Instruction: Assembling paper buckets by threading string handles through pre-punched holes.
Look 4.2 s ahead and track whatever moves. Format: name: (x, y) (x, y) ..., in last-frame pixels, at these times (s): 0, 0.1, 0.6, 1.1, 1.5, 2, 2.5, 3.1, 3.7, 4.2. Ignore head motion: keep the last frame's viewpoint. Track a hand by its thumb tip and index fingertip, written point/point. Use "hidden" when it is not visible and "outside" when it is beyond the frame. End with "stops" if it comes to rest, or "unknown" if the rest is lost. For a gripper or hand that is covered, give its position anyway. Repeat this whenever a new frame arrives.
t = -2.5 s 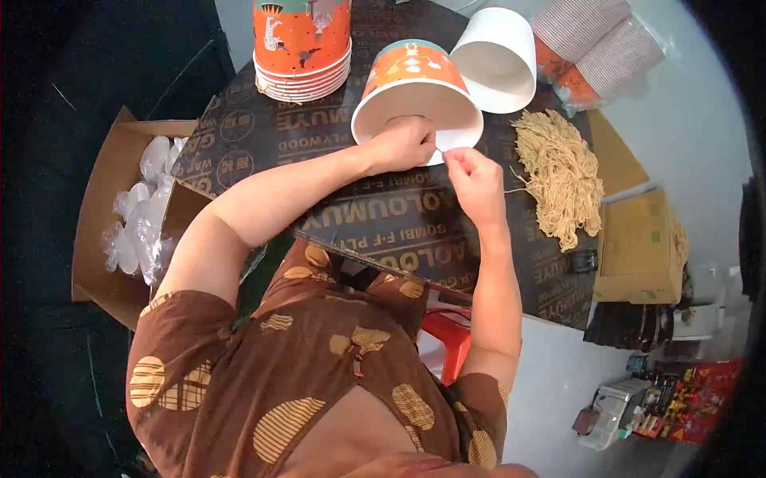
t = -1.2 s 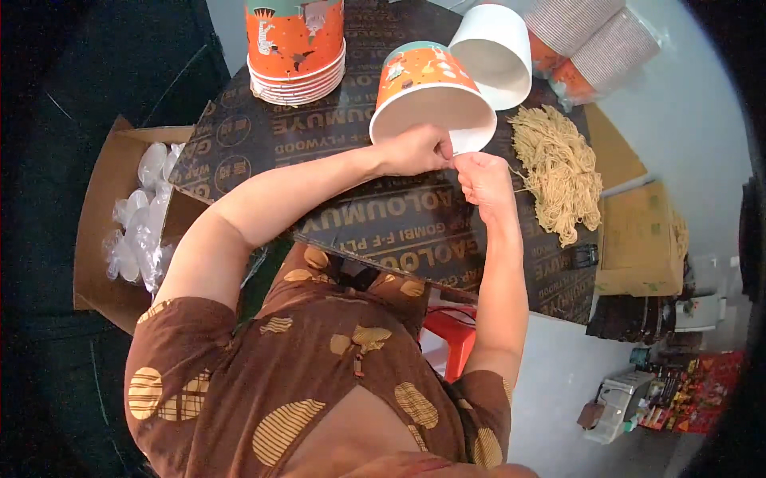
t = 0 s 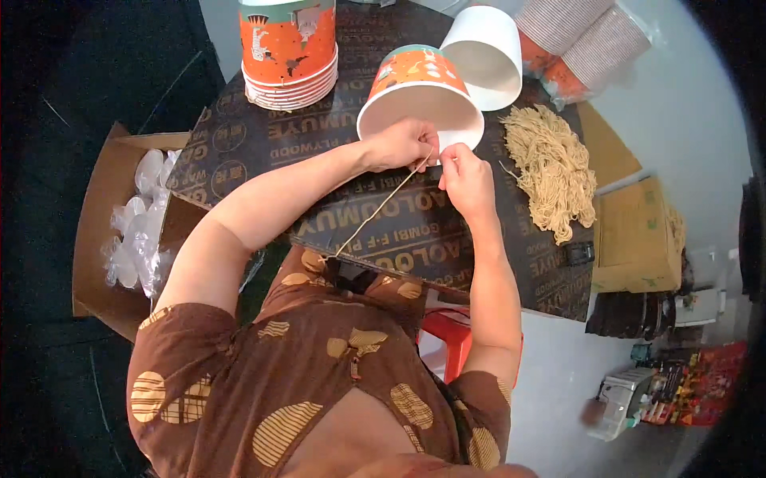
left hand: (437, 154)/(434, 155) (435, 154)/(432, 154) (428, 158)/(426, 156) (430, 151)/(433, 147) (426, 148)/(433, 143) (433, 150)/(435, 146) (422, 149)/(421, 153) (417, 147)/(414, 154) (426, 152)/(422, 154) (426, 160)/(422, 159)
right hand: (443, 156)/(446, 159) (443, 158)/(443, 160) (446, 151)/(445, 146) (441, 152)/(444, 139) (442, 152)/(441, 134) (440, 155)/(440, 148) (438, 160)/(441, 160) (440, 169)/(441, 167) (443, 166)/(443, 164) (436, 158)/(432, 167)

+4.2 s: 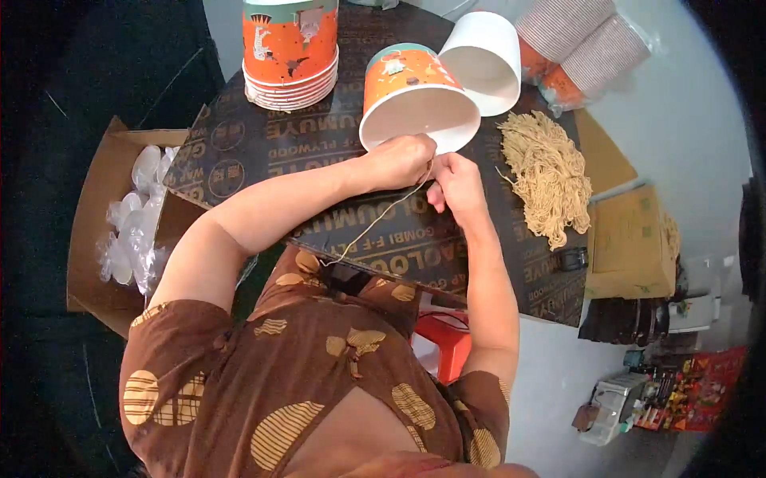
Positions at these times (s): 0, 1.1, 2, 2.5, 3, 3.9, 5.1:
left hand: (423, 164)/(419, 163) (419, 140)/(427, 143) (414, 156)/(411, 155) stops
right hand: (433, 162)/(429, 171) (428, 152)/(432, 152) stops

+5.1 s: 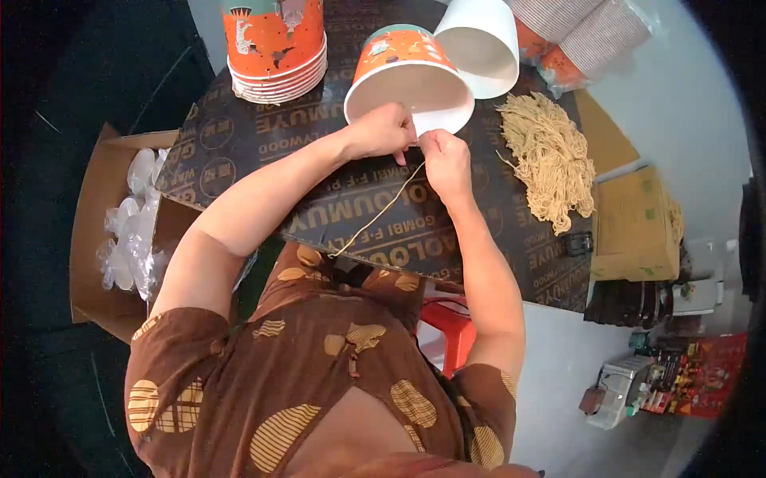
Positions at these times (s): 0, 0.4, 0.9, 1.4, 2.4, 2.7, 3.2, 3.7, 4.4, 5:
orange printed paper bucket: (408, 79) (408, 79) (401, 78) (400, 77) (455, 99) (443, 81) (434, 45) (391, 22) (411, 46) (413, 44)
tan string handle: (385, 209) (385, 208) (386, 208) (389, 206) (439, 189) (445, 190) (452, 179) (424, 115) (425, 140) (407, 134)
left hand: (409, 139)/(409, 141) (416, 139)/(406, 143) (409, 131)/(405, 138) (402, 126)/(401, 135) (437, 149)/(424, 120) (404, 98)/(378, 86) (388, 82)/(396, 95) (391, 65)/(415, 84) (402, 90)/(417, 108) (405, 85)/(403, 131)
right hand: (423, 137)/(423, 139) (424, 137)/(422, 141) (427, 145)/(424, 148) (426, 155)/(425, 158) (505, 125)/(506, 122) (487, 129)/(491, 113) (484, 126)/(482, 120) (450, 135)/(443, 135) (499, 122)/(502, 107) (462, 133)/(461, 133)

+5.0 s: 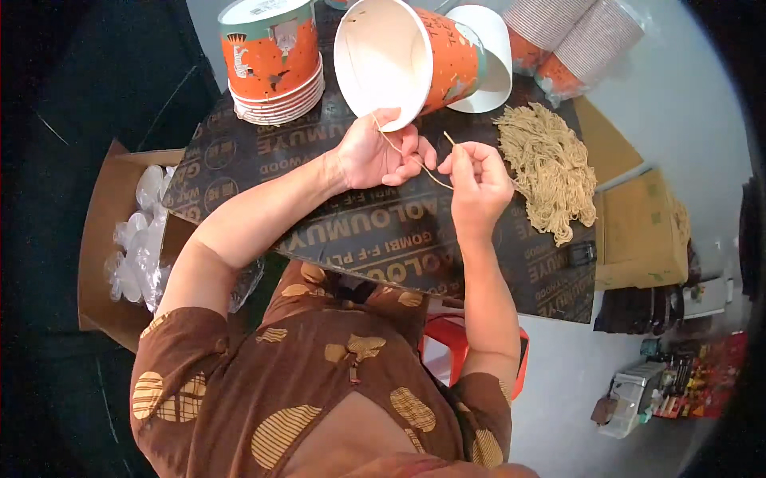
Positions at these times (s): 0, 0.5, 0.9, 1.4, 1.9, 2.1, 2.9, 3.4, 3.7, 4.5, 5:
orange printed paper bucket: (405, 62) (420, 76) (422, 80) (413, 81) (442, 92) (442, 95) (381, 105) (391, 104) (392, 105) (393, 108) (402, 111)
tan string handle: (402, 152) (404, 161) (404, 160) (386, 110) (418, 157) (424, 159) (401, 175) (409, 181) (406, 183) stops
left hand: (398, 103)/(397, 149) (409, 118)/(406, 165) (409, 118)/(408, 164) (409, 120)/(426, 152) (438, 165)/(431, 185) (441, 181)/(428, 197) (408, 156)/(406, 153) (407, 154)/(405, 157) (404, 153)/(400, 158) (419, 153)/(414, 162) (423, 176)/(418, 176)
right hand: (455, 148)/(455, 149) (436, 154)/(441, 160) (435, 153)/(442, 160) (442, 148)/(436, 156) (460, 143)/(457, 160) (459, 144)/(456, 160) (422, 157)/(419, 171) (423, 157)/(430, 169) (422, 156)/(429, 163) (426, 170)/(426, 185) (431, 168)/(432, 181)

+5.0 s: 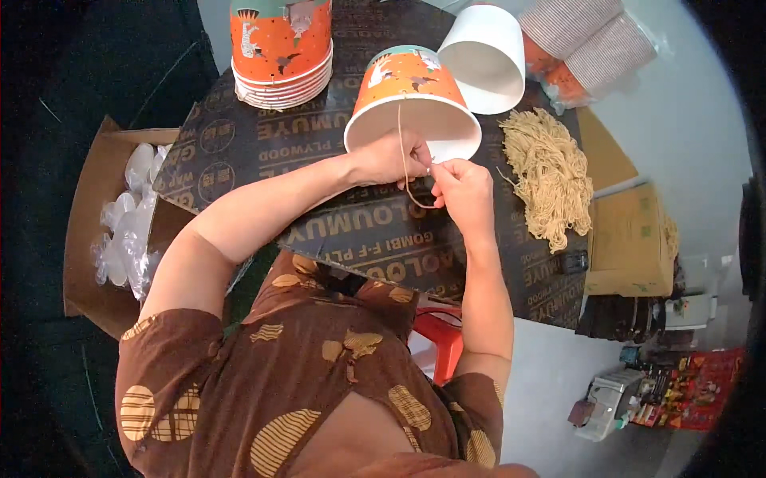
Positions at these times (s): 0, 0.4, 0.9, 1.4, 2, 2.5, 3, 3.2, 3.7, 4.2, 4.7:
tan string handle: (407, 182) (407, 176) (396, 179) (392, 185) (389, 184) (387, 183) (382, 181) (384, 181) (392, 184) (391, 183) (389, 177)
left hand: (426, 173)/(421, 173) (427, 167)/(421, 165) (428, 165)/(420, 165) (427, 161)/(423, 159) (426, 163)/(421, 165) (420, 163)/(414, 163) (418, 162)/(413, 160) (417, 158)/(417, 154) (417, 151)/(420, 147) (419, 153)/(421, 148) (414, 150)/(413, 152)
right hand: (436, 166)/(434, 179) (449, 167)/(446, 167) (439, 162)/(441, 156) (416, 182)/(417, 194) (433, 159)/(436, 159) (424, 166)/(423, 171) (426, 164)/(430, 152) (429, 160)/(430, 150) (430, 160)/(431, 143) (431, 159)/(429, 150) (425, 161)/(429, 165)

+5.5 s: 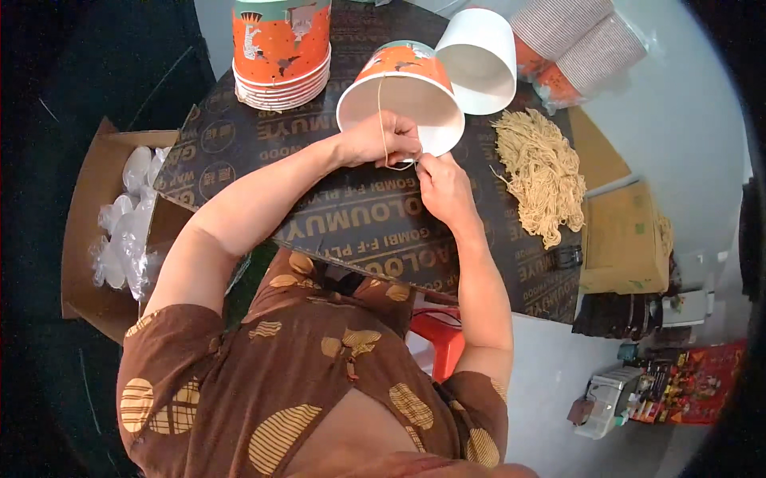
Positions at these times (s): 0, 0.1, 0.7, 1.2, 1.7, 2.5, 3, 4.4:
tan string handle: (387, 161) (385, 160) (391, 163) (395, 160) (419, 150) (409, 167) stops
right hand: (423, 168)/(424, 166) (423, 168)/(423, 166) (424, 165)/(425, 165) (404, 184)/(404, 178) (430, 170)/(439, 181) (420, 167)/(422, 168) (439, 157)/(444, 169) (424, 153)/(427, 152)

